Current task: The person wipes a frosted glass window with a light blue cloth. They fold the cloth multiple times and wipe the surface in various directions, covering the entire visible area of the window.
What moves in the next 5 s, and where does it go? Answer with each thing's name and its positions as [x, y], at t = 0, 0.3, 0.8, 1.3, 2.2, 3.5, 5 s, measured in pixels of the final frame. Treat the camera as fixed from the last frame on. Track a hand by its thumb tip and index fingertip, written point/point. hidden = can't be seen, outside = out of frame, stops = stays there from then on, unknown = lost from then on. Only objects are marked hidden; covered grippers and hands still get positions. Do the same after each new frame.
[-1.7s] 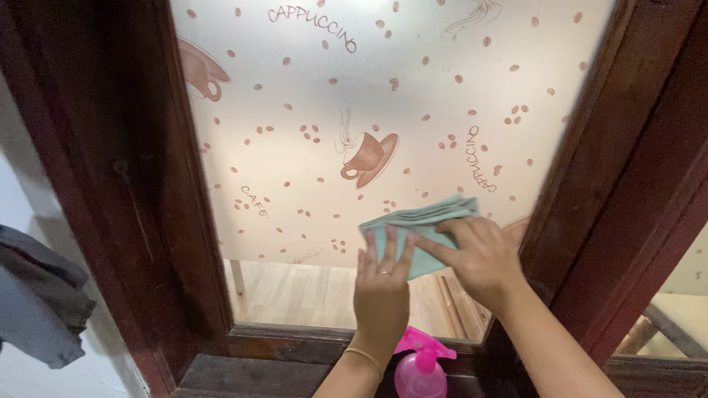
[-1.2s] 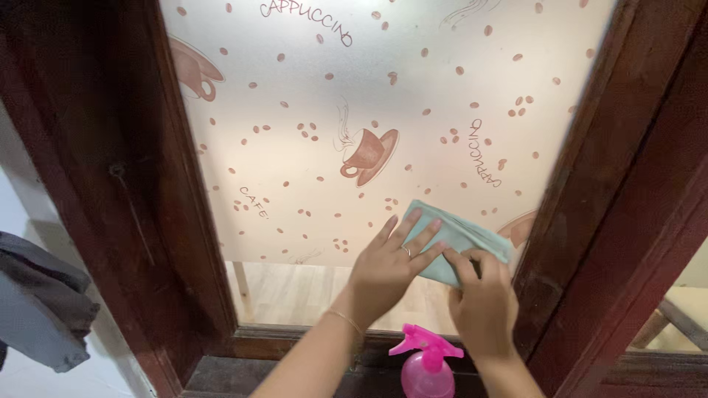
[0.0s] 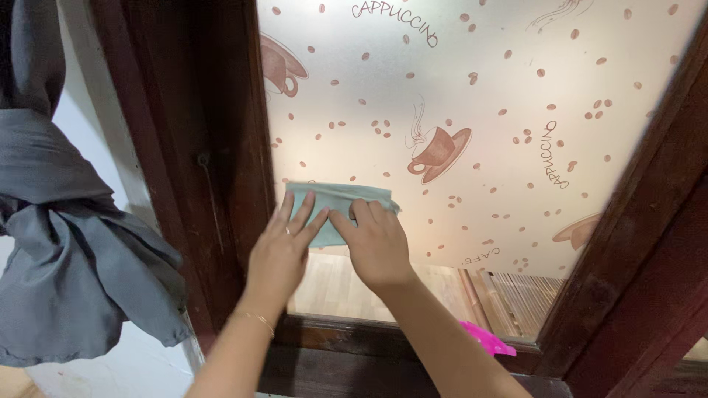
light blue cloth: [337, 208] [346, 232] [426, 252] [521, 277] [464, 295] [504, 330] [423, 46]
pink spray bottle: [487, 343] [487, 343] [487, 343] [487, 343] [480, 366] [581, 374] [547, 350]
left hand: [301, 239]/[328, 206] [339, 285]/[342, 239] [418, 303]/[421, 271] [493, 302]/[503, 291] [435, 292]/[439, 281] [477, 316]/[479, 304] [388, 46]/[404, 30]
right hand: [350, 233]/[332, 212] [367, 254]/[348, 242] [457, 273]/[432, 262] [554, 309]/[527, 284] [464, 350]/[495, 334] [555, 367]/[577, 340] [468, 53]/[443, 42]

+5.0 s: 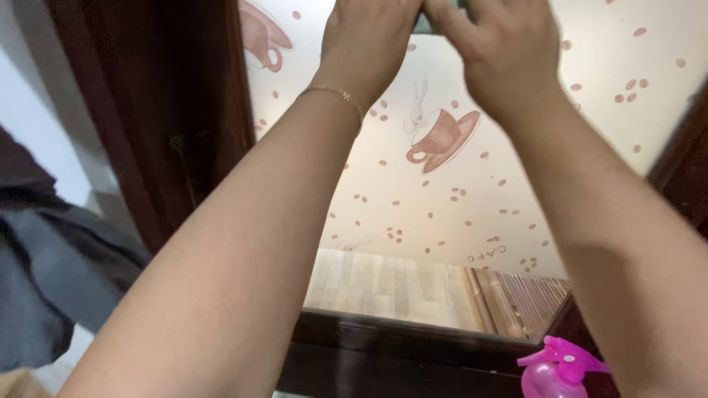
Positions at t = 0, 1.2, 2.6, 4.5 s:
light blue cloth: [429, 17] [440, 98] [406, 273] hidden
left hand: [389, 18]/outside [382, 129]/[419, 76] [370, 297]/[396, 268] unknown
right hand: [482, 25]/[452, 10] [448, 144]/[425, 107] [416, 305]/[401, 278] unknown

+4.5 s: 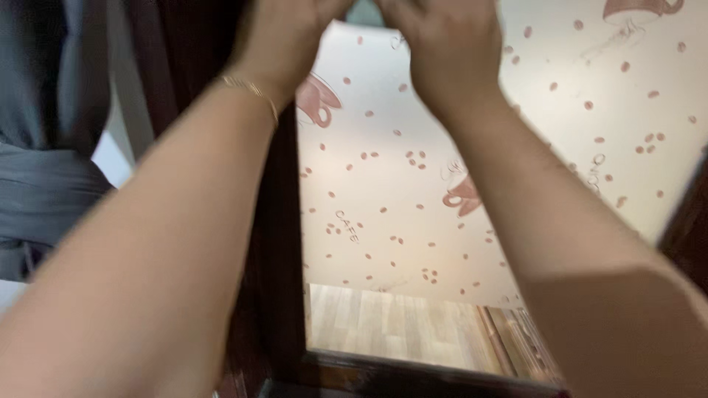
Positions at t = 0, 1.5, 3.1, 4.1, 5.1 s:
light blue cloth: hidden [359, 287] [554, 22] [506, 193] [473, 300]

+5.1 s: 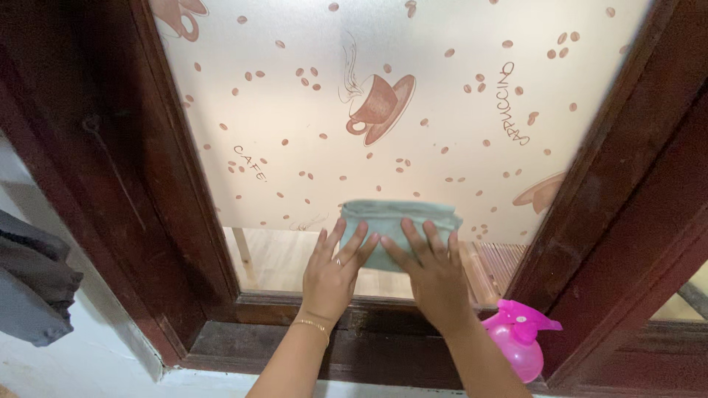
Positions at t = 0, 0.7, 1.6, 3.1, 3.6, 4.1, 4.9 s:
light blue cloth: [396, 230] [386, 304] outside [517, 170] [486, 244] [486, 267] outside
left hand: [356, 258]/[377, 234] [356, 316]/[362, 305] outside [473, 201]/[507, 176] [461, 273]/[482, 260] [455, 300]/[474, 285] outside
right hand: [417, 263]/[386, 237] [409, 329]/[394, 307] outside [538, 205]/[520, 180] [518, 267]/[498, 256] [516, 284]/[498, 280] outside

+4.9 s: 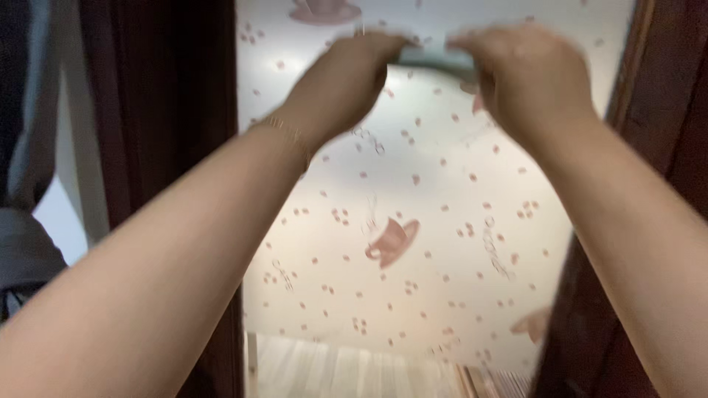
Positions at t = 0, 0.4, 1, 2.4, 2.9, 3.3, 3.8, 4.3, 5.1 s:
light blue cloth: [429, 56] outside [421, 26] [414, 102] [413, 123] [411, 150] [404, 181] [399, 223] [391, 283]
left hand: [387, 60]/[412, 48] outside [379, 35]/[396, 26] [368, 116]/[405, 88] [369, 147]/[405, 123] [362, 177]/[399, 153] [359, 211]/[396, 184] [356, 250]/[390, 225] [349, 312]/[382, 286]
right hand: [467, 48]/[449, 49] outside [464, 28]/[430, 17] [452, 125]/[414, 101] [444, 162]/[409, 135] [439, 195]/[408, 166] [435, 224]/[404, 194] [432, 263]/[400, 233] [420, 323]/[392, 294]

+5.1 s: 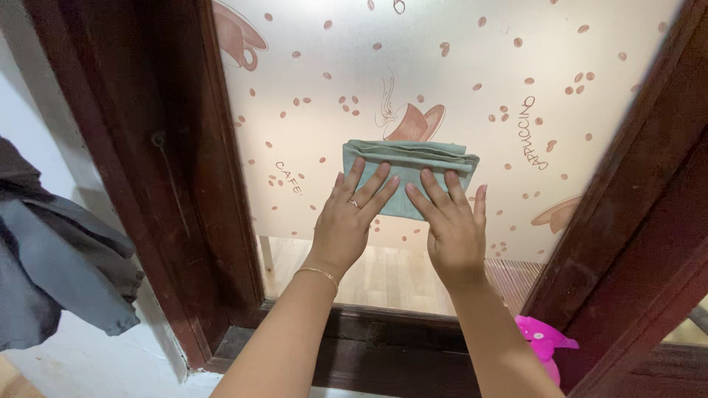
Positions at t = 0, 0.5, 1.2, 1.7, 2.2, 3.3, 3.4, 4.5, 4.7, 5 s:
light blue cloth: [407, 175] [400, 222] [391, 270] [382, 322] [375, 312] outside outside outside outside outside
left hand: [362, 206]/[397, 178] [359, 248]/[391, 224] [355, 296]/[384, 273] [357, 347]/[371, 327] [361, 289]/[361, 289] outside outside outside outside outside
right hand: [437, 214]/[409, 185] [428, 257]/[403, 230] [419, 300]/[395, 275] [406, 345]/[390, 326] [390, 325]/[393, 308] outside outside outside outside outside

